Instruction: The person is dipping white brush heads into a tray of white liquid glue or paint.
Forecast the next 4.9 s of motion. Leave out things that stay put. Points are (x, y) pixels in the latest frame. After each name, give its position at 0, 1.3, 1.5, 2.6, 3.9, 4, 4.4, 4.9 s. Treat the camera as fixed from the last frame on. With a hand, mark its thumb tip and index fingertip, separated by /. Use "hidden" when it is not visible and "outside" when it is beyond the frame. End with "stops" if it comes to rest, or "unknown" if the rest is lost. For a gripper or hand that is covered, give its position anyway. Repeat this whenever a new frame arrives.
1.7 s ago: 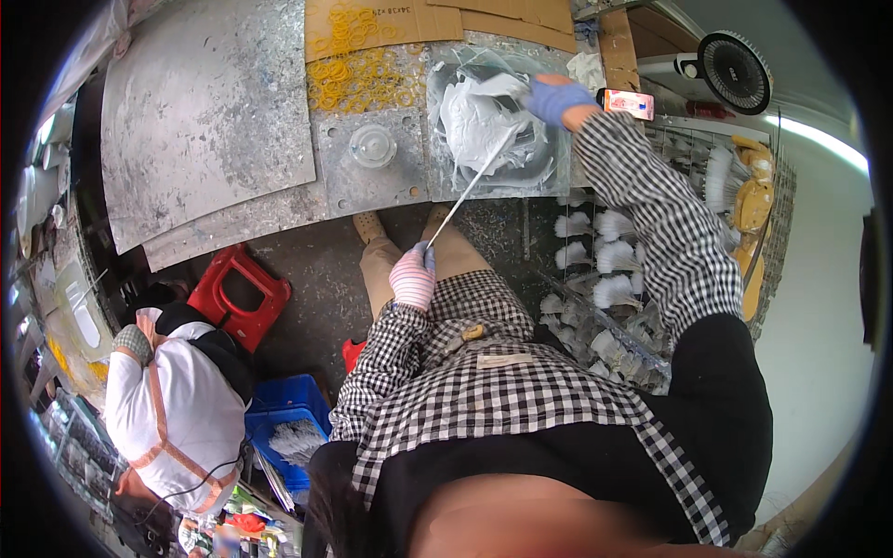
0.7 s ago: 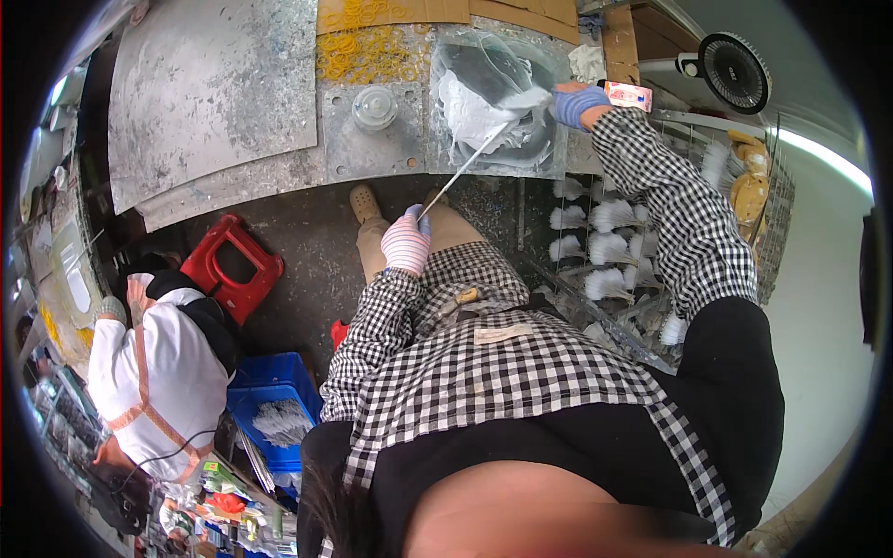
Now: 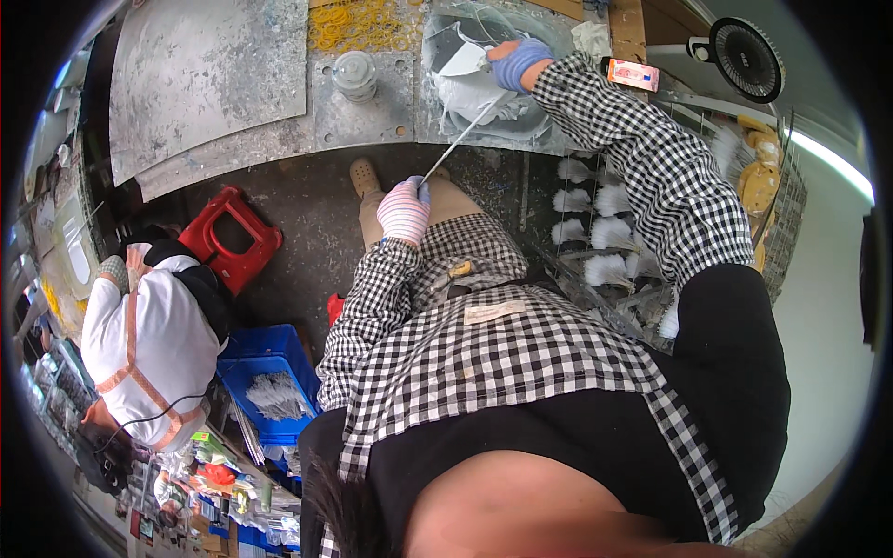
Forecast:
long thin metal rod: (462, 138) (469, 147) (462, 155) (458, 167) (457, 117) (468, 116) (468, 105) (460, 104)
putty knife scraper: (474, 57) (488, 78) (447, 88) (453, 115) (533, 101) (527, 108) (527, 110) (553, 150)
left hand: (425, 185)/(420, 180) (437, 195)/(430, 190) (436, 194)/(430, 189) (436, 201)/(429, 196) (399, 185)/(392, 181) (406, 179)/(398, 175) (407, 163)/(398, 162) (399, 160)/(390, 156)
right hand: (505, 67)/(500, 59) (518, 91)/(518, 81) (480, 96)/(479, 90) (488, 106)/(487, 103) (551, 111)/(542, 118) (541, 112)/(532, 119) (541, 112)/(533, 126) (564, 169)/(575, 167)

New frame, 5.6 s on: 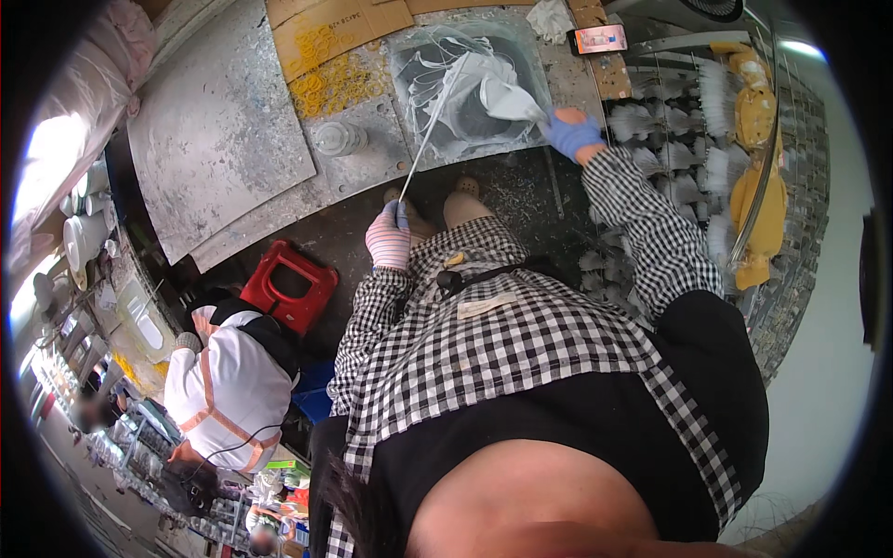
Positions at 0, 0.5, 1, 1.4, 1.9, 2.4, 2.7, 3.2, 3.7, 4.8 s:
long thin metal rod: (431, 130) (462, 127) (452, 127) (449, 126) (430, 142) (413, 157) (419, 158) (417, 160) (420, 156) (445, 180)
putty knife scraper: (525, 107) (498, 90) (552, 140) (551, 106) (507, 40) (417, 56) (442, 72) (440, 89) (456, 109) (452, 90)
left hand: (403, 204)/(398, 201) (428, 200)/(424, 198) (419, 193)/(414, 193) (418, 204)/(414, 201) (431, 234)/(430, 231) (438, 236)/(439, 235) (437, 233)/(438, 231) (431, 235)/(431, 234) (432, 240)/(431, 238) (443, 231)/(438, 226)
right hand: (544, 120)/(555, 122) (510, 98)/(521, 93) (564, 154)/(577, 153) (567, 121)/(578, 119) (533, 41)/(538, 34) (424, 33)/(425, 28) (464, 55)/(460, 51) (464, 70)/(465, 61) (479, 105)/(486, 95) (459, 85)/(470, 69)

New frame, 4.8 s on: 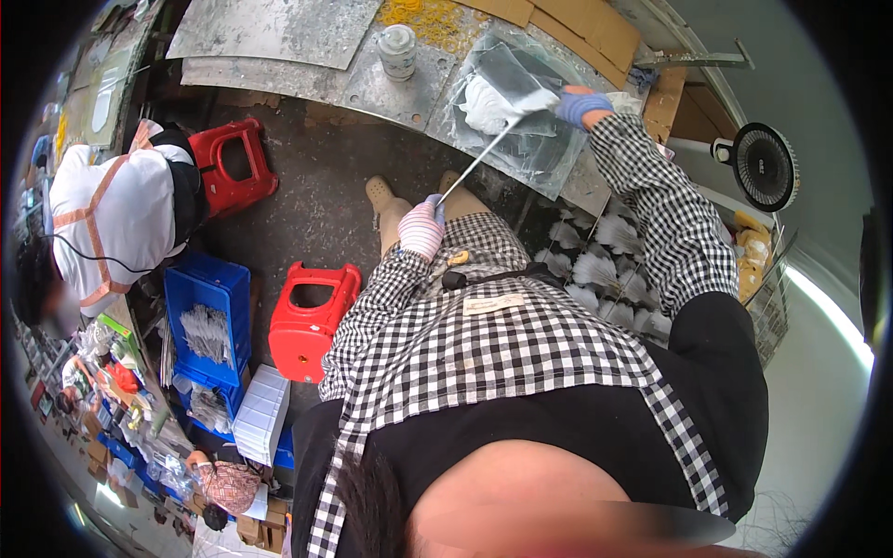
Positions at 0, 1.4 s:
putty knife scraper: (541, 100) (494, 97)
right hand: (553, 103)/(566, 97) (519, 101)/(517, 93)

